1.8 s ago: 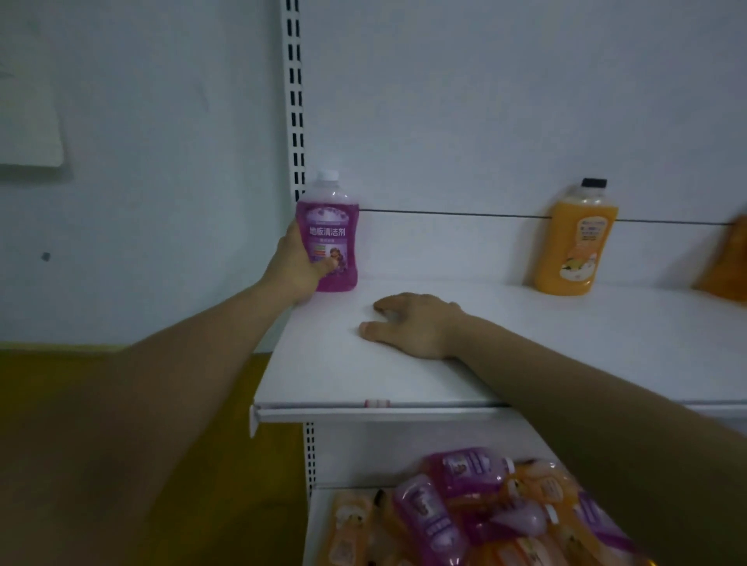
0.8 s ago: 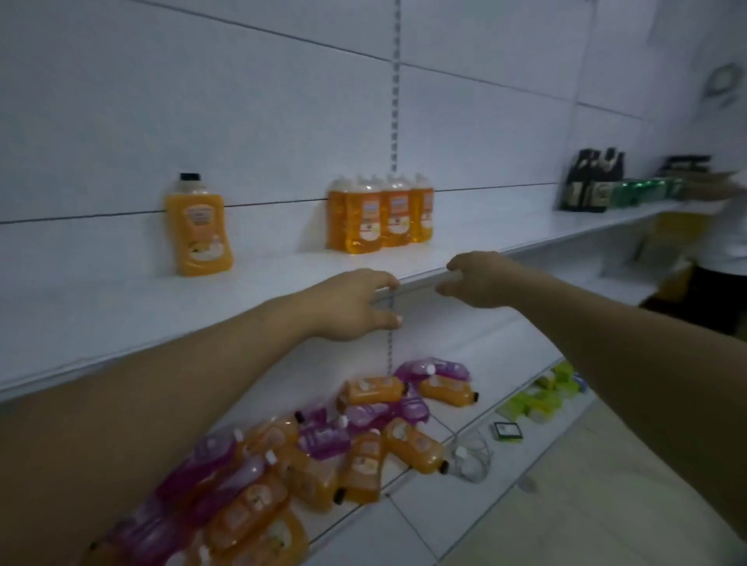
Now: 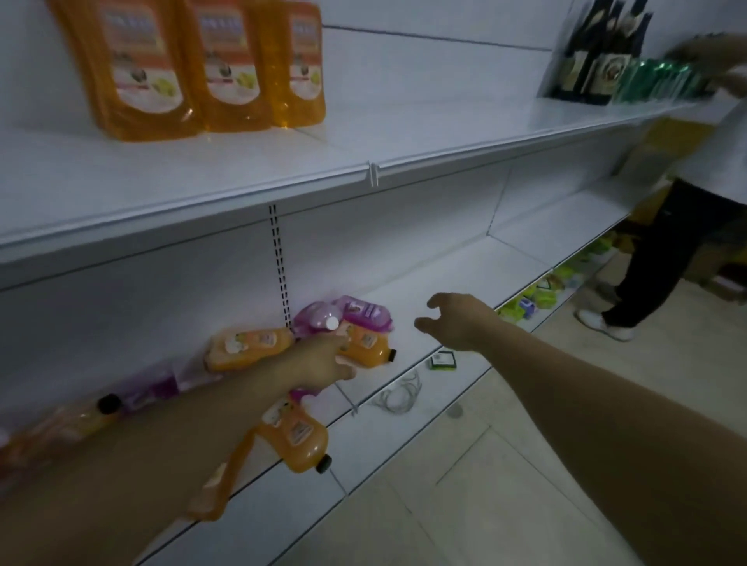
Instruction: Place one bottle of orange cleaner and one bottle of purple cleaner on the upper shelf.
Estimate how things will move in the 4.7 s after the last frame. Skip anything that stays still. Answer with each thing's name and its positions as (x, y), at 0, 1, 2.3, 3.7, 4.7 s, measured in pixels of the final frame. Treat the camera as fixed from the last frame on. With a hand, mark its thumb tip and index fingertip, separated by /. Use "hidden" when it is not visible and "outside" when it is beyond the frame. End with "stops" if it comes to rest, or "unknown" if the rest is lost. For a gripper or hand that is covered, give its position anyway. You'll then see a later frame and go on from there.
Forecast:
orange cleaner bottle with black cap: (364, 347) (359, 338) (392, 321) (398, 132) outside
purple cleaner bottle with white cap: (364, 313) (367, 310) (408, 318) (456, 99) (40, 66)
left hand: (358, 375)/(355, 352) (390, 339)/(355, 349) (398, 322)/(367, 299) outside outside
right hand: (414, 318)/(431, 300) (388, 325)/(390, 314) (414, 323)/(405, 292) (540, 36)/outside (4, 49)/outside

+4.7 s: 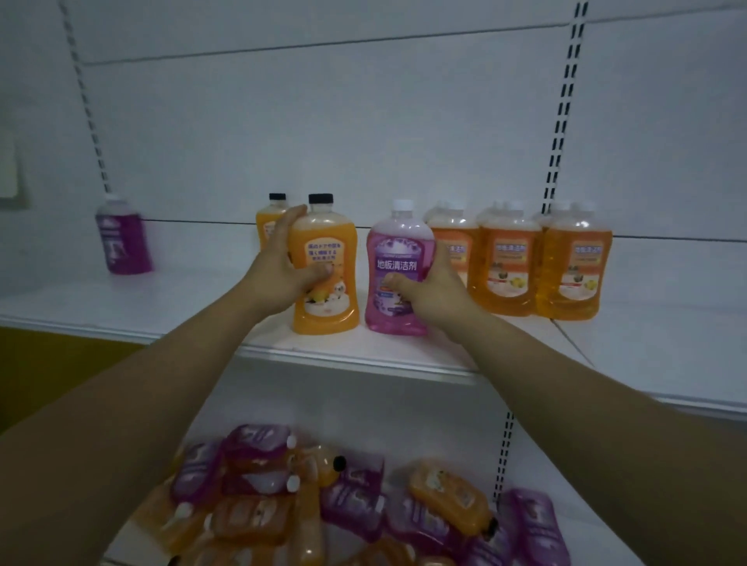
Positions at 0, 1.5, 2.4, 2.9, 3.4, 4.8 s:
orange cleaner bottle with black cap: (323, 268) (317, 245) (309, 233) stops
purple cleaner bottle with white cap: (399, 272) (357, 257) (311, 261) (157, 261) (129, 247) (130, 242)
left hand: (330, 264)/(304, 205) (314, 255)/(296, 201) (282, 296)/(286, 270) (97, 306)/(113, 297) (68, 303)/(88, 287) outside/(27, 307)
right hand: (384, 274)/(415, 241) (346, 256)/(374, 235) (297, 259)/(330, 239) (132, 261)/(175, 240) (113, 246)/(152, 232) (45, 292)/(101, 278)

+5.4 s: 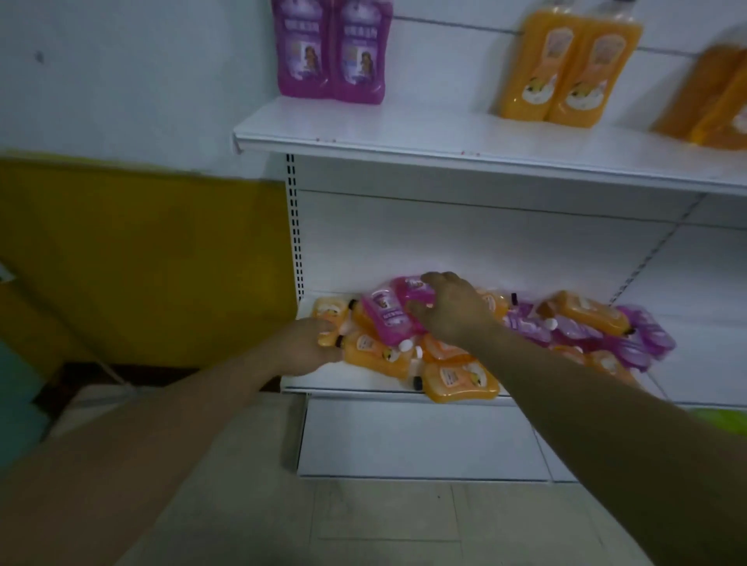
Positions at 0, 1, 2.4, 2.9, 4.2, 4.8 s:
orange cleaner bottle with black cap: (376, 354) (380, 352) (357, 350) (323, 295) (341, 40) (340, 38)
purple cleaner bottle with white cap: (389, 315) (399, 308) (403, 340) (410, 295) (431, 65) (416, 54)
left hand: (345, 353)/(338, 330) (372, 349)/(362, 325) (359, 348)/(345, 326) (297, 258)/(311, 257) (359, 54)/(319, 5) (357, 62)/(319, 14)
right hand: (410, 299)/(422, 278) (426, 293)/(422, 281) (399, 331)/(413, 301) (431, 245)/(433, 237) (419, 57)/outside (413, 58)/(442, 29)

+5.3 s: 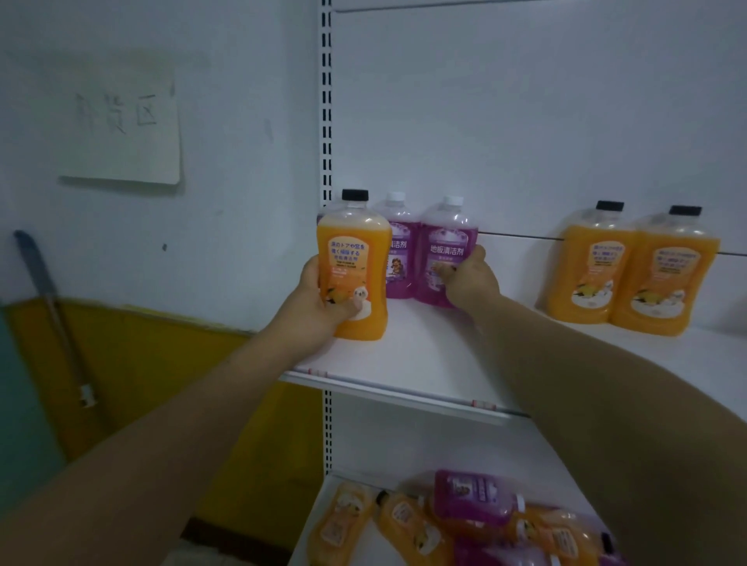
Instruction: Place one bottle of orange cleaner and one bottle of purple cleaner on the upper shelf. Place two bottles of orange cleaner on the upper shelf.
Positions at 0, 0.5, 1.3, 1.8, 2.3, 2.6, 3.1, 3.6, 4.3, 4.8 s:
orange cleaner bottle with black cap: (354, 271) (373, 273) outside outside outside outside outside outside stops
left hand: (363, 292)/(336, 250) (388, 303)/(355, 250) outside/(702, 245) outside outside outside outside outside outside outside
right hand: (441, 266)/(466, 258) (470, 338)/(507, 325) outside outside outside outside outside outside outside outside

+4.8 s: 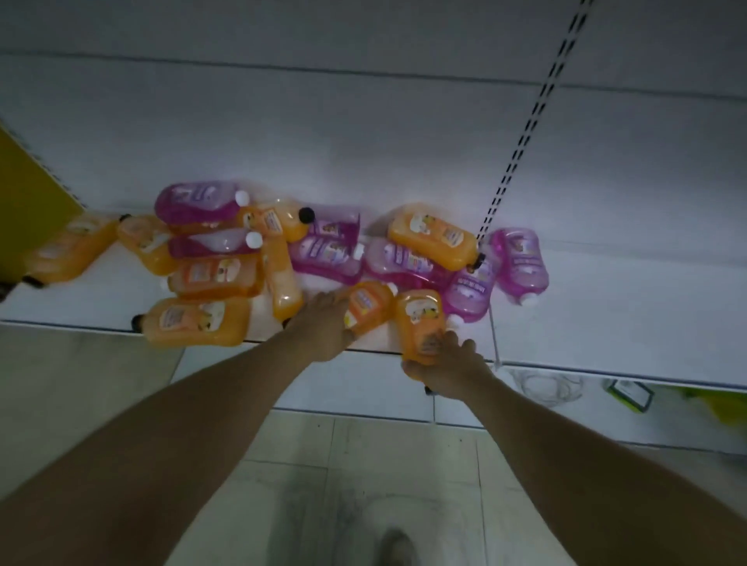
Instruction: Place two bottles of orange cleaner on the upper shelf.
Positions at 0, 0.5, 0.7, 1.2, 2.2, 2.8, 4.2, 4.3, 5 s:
orange cleaner bottle with white cap: (366, 307) (361, 318) (358, 320) (291, 280) hidden outside outside outside outside
orange cleaner bottle with black cap: (421, 327) (437, 314) (437, 302) (398, 278) outside outside outside stops
left hand: (358, 329)/(347, 291) (367, 342)/(346, 308) (376, 347)/(347, 313) (291, 291)/(277, 268) unknown
right hand: (402, 362)/(446, 335) (431, 339)/(466, 296) (441, 294)/(455, 270) (398, 257)/(426, 227) unknown

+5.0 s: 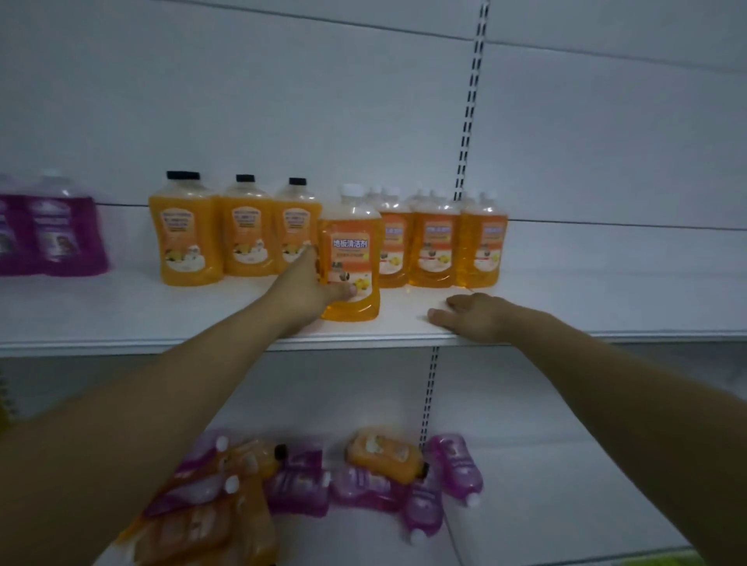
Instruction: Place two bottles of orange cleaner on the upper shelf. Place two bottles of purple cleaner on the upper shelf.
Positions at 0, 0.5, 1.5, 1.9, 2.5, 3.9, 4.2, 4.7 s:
orange cleaner bottle with white cap: (350, 257) (404, 256) (392, 247) (398, 250) (398, 250) hidden hidden hidden
purple cleaner bottle with white cap: (456, 467) (456, 467) (456, 467) (456, 467) (456, 467) (478, 496) (471, 517) (484, 502)
left hand: (360, 282)/(341, 250) (411, 277)/(388, 242) (401, 281)/(367, 240) (432, 320)/(399, 273) (471, 527)/(448, 477) (413, 508)/(407, 494) (432, 498)/(429, 473) (436, 492)/(428, 479)
right hand: (418, 308)/(445, 299) (455, 312)/(463, 296) (448, 310)/(456, 295) (460, 305)/(468, 292) (513, 450)/(510, 395) (502, 477)/(492, 467) (483, 492)/(480, 478) (491, 496)/(497, 462)

